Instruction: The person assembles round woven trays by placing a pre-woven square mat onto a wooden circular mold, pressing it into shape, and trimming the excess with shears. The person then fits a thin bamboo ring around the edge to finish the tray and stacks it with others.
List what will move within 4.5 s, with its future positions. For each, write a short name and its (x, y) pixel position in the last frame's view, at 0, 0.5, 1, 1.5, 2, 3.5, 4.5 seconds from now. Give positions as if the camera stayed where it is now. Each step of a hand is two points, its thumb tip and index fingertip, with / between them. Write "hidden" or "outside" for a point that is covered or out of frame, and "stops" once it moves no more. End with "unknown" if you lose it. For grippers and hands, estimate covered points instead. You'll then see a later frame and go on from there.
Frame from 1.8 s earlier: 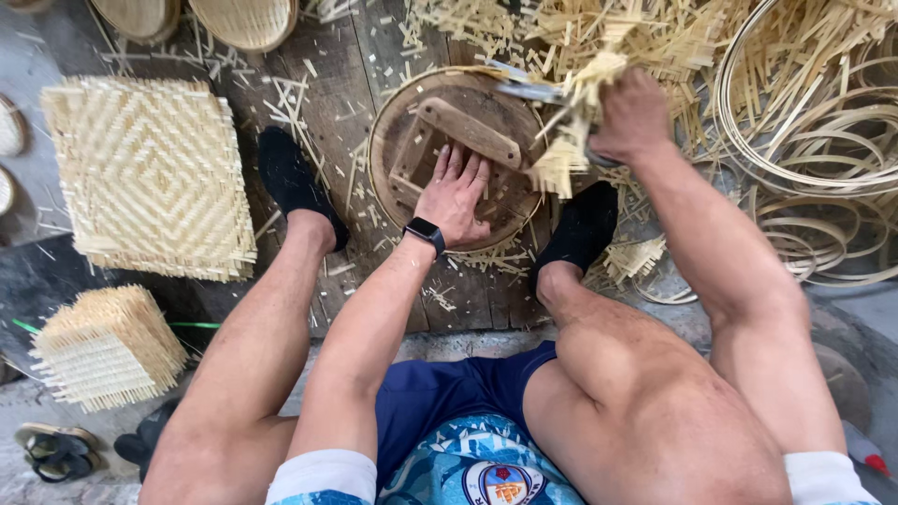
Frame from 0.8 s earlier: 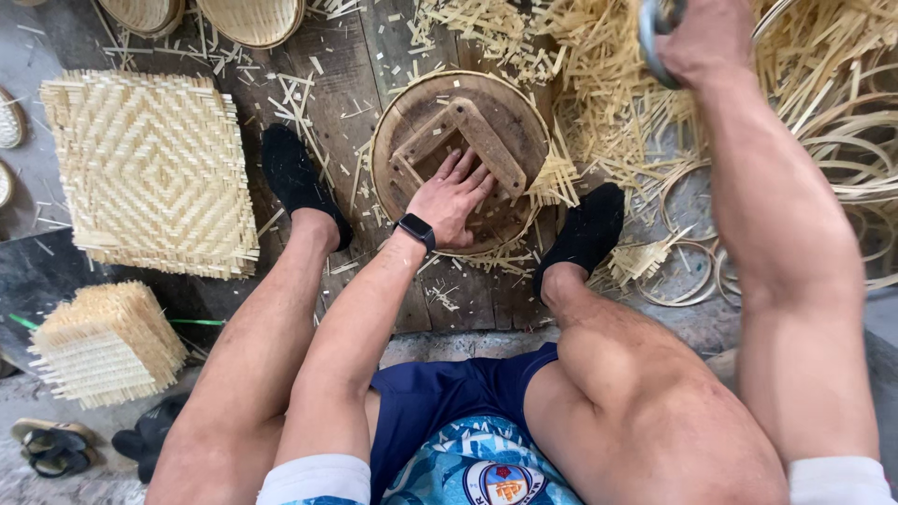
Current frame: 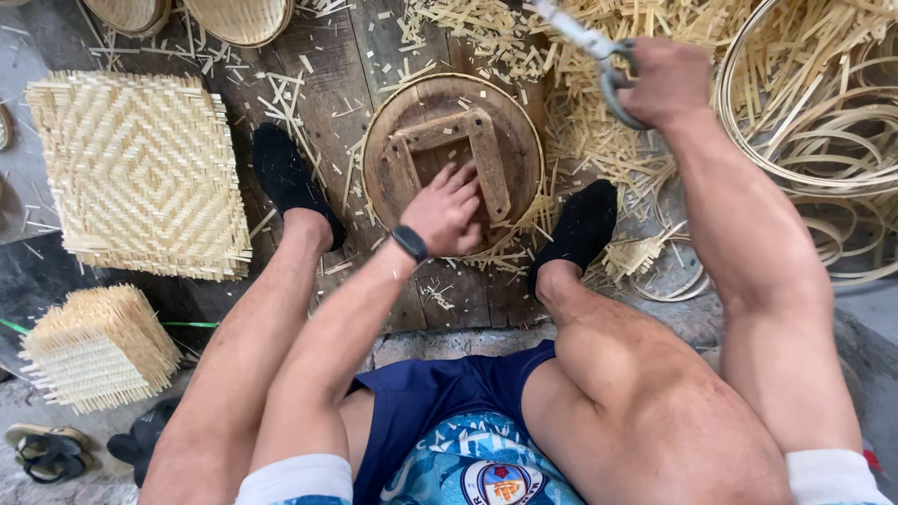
metal shears: (600, 50) (658, 137) (643, 102) (628, 117) stops
round wooden mold: (453, 164) (451, 168) (451, 168) (451, 168) (451, 168) (469, 138) (541, 195)
round woven tray with bamboo rim: (453, 164) (447, 170) (447, 170) (444, 173) (449, 166) (470, 134) hidden
left hand: (470, 228)/(472, 196) (545, 221)/(542, 215) (534, 49)/(536, 12) (493, 94)/(483, 85) (392, 102)/(386, 97) (444, 211)/(423, 201) outside
right hand: (611, 78)/(626, 64) (624, 160)/(654, 157) (612, 154)/(659, 122) (525, 170)/(532, 174) (528, 183)/(539, 179) (555, 148)/(572, 127) (636, 182)/(590, 137)

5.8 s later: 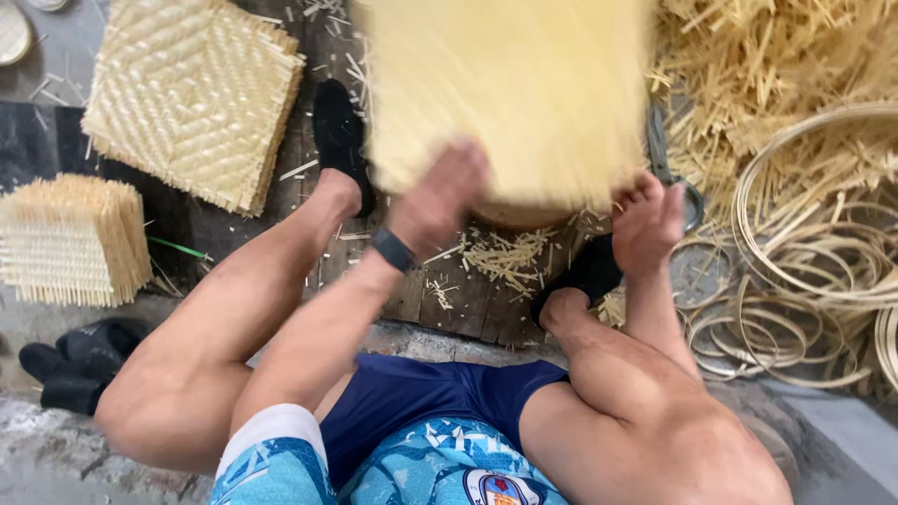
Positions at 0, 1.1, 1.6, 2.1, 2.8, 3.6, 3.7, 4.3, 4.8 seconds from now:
woven bamboo mat: (508, 91) (602, 166) (546, 129) (517, 114) (543, 152) stops
thin bamboo ring: hidden hidden hidden (868, 210) outside (684, 198) (653, 182) (587, 198) (538, 136)
left hand: (449, 186)/(485, 165) (542, 230)/(540, 226) (455, 140)/(443, 130) (446, 130)/(426, 112) (605, 135)/(605, 64) (462, 116)/(505, 99) (440, 116)/(484, 109) (436, 69)/(447, 104) (444, 98)/(440, 78)
right hand: (679, 190)/(637, 177) (550, 193)/(562, 157) (535, 202)/(554, 146) (752, 263)/(767, 256) outside/(886, 302) outside outside/(882, 217) (804, 155)/(764, 175) (652, 152)/(656, 162)

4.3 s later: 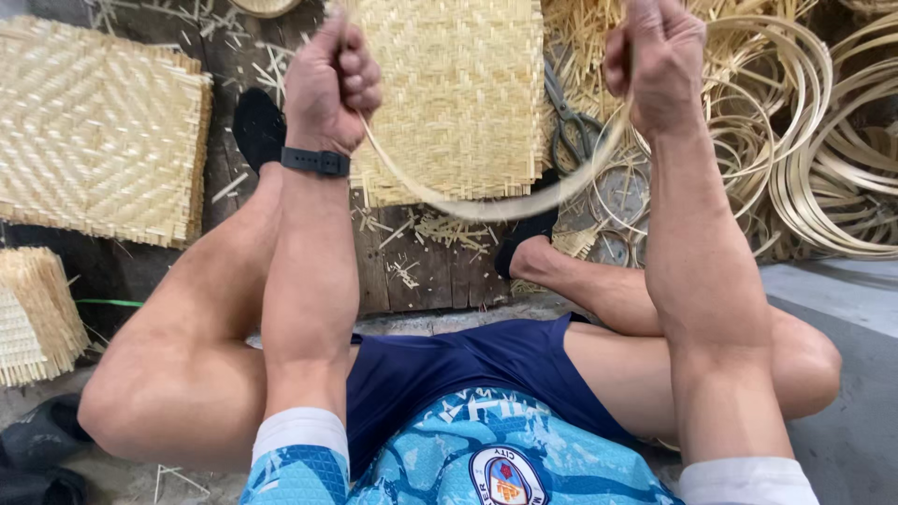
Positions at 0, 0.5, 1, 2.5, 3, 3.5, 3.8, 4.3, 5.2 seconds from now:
woven bamboo mat: (446, 87) (446, 87) (446, 87) (446, 87) (464, 72) (444, 70) (454, 65) (446, 91) (455, 105)
thin bamboo ring: (488, 91) (440, 88) (436, 107) (443, 117) (471, 109) (448, 109) (455, 94) (444, 109) (454, 113)
left hand: (323, 6)/(342, 38) (343, 71)/(335, 55) (350, 98)/(339, 87) (360, 119)/(356, 108) unknown
right hand: outside/(614, 22) (536, 73)/(543, 81) (521, 86)/(529, 83) (521, 93)/(527, 87) (421, 182)/(415, 122) (413, 171)/(409, 131) (469, 4)/outside (506, 20)/(506, 38) (508, 29)/(495, 61)

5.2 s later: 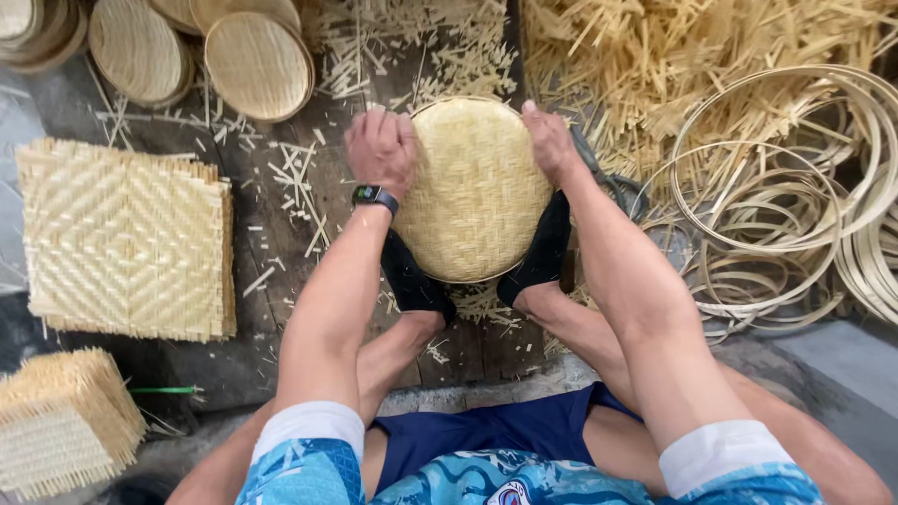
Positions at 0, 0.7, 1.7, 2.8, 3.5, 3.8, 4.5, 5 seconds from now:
metal shears: (606, 180) (606, 180) (606, 180) (568, 205) (561, 184) (527, 163) (549, 176) (535, 170)
round wooden mold: hidden hidden (469, 209) (448, 212) (452, 216) (454, 216) (451, 220) (451, 223)
woven bamboo mat: (470, 188) (451, 191) (465, 212) (446, 210) (450, 214) (451, 214) (448, 218) (448, 222)
thin bamboo ring: (470, 188) (451, 194) (465, 219) (446, 210) (450, 214) (451, 214) (448, 218) (448, 222)
left hand: (406, 114)/(399, 127) (326, 185)/(333, 193) (323, 189)/(373, 191) (499, 233)/(478, 182) (493, 252)/(494, 194) (485, 265)/(500, 205) (506, 245)/(459, 202) (492, 272)/(468, 210)
right hand: (525, 108)/(512, 135) (656, 146)/(654, 155) (588, 169)/(566, 177) (564, 226)/(588, 209) (572, 188)/(585, 185) (550, 180)/(567, 164) (567, 187)/(583, 176) (551, 184)/(572, 169)

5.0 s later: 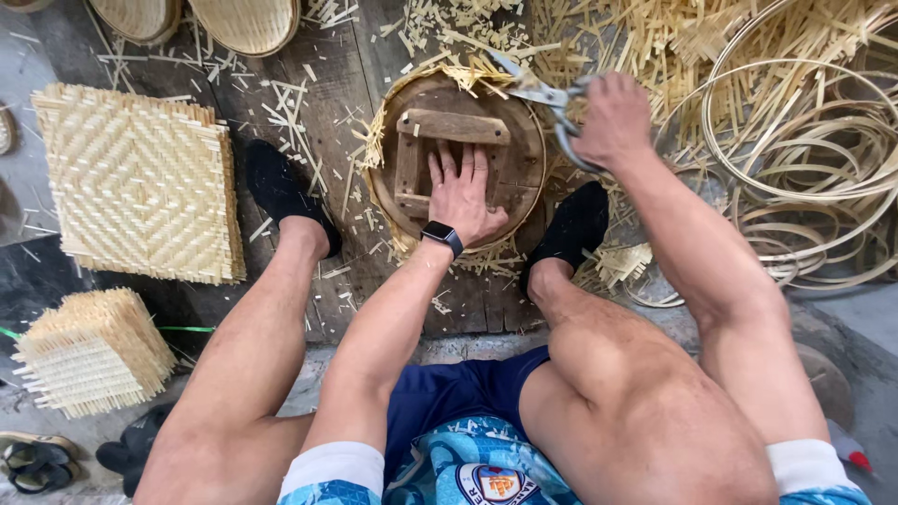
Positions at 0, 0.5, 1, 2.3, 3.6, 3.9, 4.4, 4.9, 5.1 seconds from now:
metal shears: (556, 98) (532, 95) (537, 103) (565, 92) (568, 116) (562, 109) (574, 111) (563, 107) (529, 93)
left hand: (500, 211)/(476, 142) (482, 228)/(476, 156) (465, 240)/(483, 171) (487, 223)/(490, 148) (506, 198)/(472, 144) (498, 212)/(479, 152) (479, 235)/(486, 169) (453, 243)/(484, 186) (456, 246)/(486, 188)
right hand: (573, 114)/(597, 96) (562, 106)/(581, 84) (560, 113)/(584, 91) (578, 112)/(595, 98) (580, 132)/(602, 110) (570, 119)/(594, 108) (593, 118)/(612, 117) (585, 116)/(610, 110) (553, 109)/(586, 88)

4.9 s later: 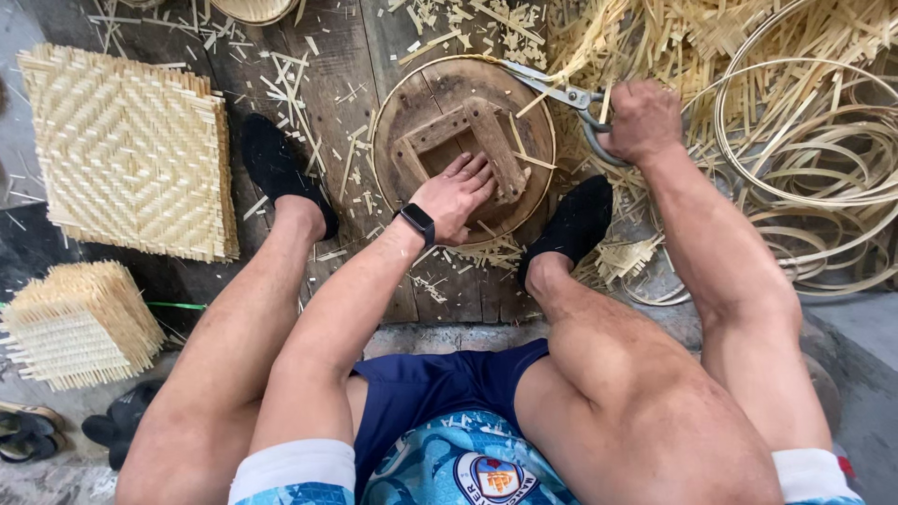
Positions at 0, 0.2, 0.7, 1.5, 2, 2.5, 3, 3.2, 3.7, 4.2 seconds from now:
metal shears: (575, 98) (541, 82) (543, 83) (693, 69) (635, 81) stops
left hand: (456, 233)/(490, 176) (459, 236)/(492, 178) (444, 221)/(483, 191) (469, 218)/(475, 195) (515, 61)/(502, 48) (523, 66)/(504, 60) (398, 110)/(386, 100) (389, 107)/(383, 106) (405, 195)/(402, 194) (451, 224)/(448, 225)
right hand: (597, 108)/(623, 103) (564, 99)/(600, 79) (569, 107)/(590, 88) (662, 83)/(685, 92) (567, 132)/(579, 122) (543, 136)/(553, 136) (566, 133)/(562, 127) (545, 176)/(557, 163) (557, 157)/(565, 144) (548, 169)/(554, 166)

